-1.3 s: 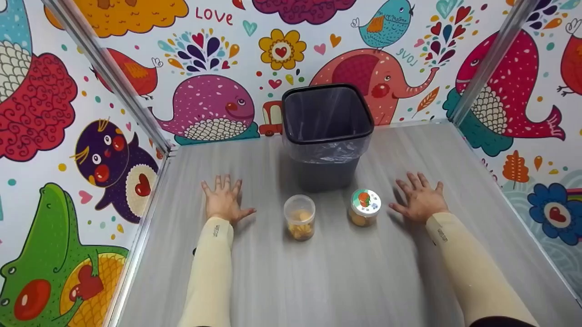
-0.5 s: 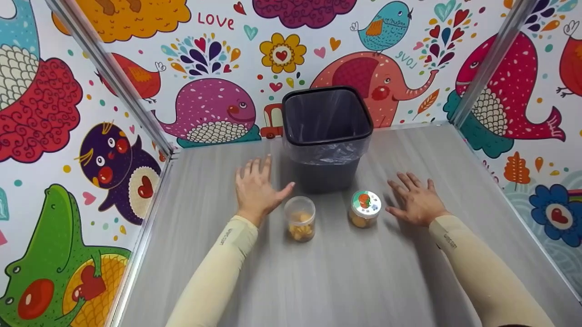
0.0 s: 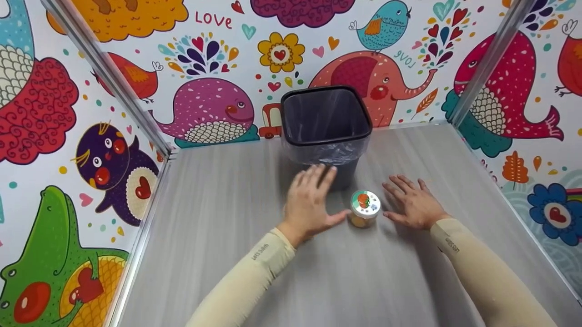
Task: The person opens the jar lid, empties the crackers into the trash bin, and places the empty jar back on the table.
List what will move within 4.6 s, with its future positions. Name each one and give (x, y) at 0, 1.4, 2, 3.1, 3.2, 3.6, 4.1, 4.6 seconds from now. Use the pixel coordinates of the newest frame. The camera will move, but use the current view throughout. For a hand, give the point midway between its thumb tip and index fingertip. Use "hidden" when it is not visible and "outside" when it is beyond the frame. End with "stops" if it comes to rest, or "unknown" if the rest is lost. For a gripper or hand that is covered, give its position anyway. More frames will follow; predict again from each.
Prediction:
left hand: (341, 194) (359, 217) (362, 214) (362, 216) stops
right hand: (383, 203) (368, 208) stops

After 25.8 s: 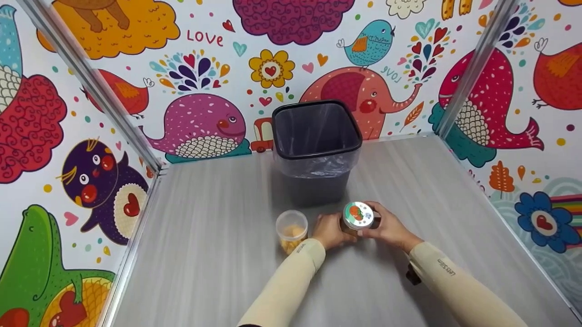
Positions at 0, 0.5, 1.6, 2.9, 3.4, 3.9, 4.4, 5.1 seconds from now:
round jar lid with colorful label: (358, 214) (358, 213) (393, 206) (391, 214) stops
right hand: (360, 222) (358, 220) (393, 213) (393, 216) (370, 169) (348, 147) (348, 142) (347, 142)

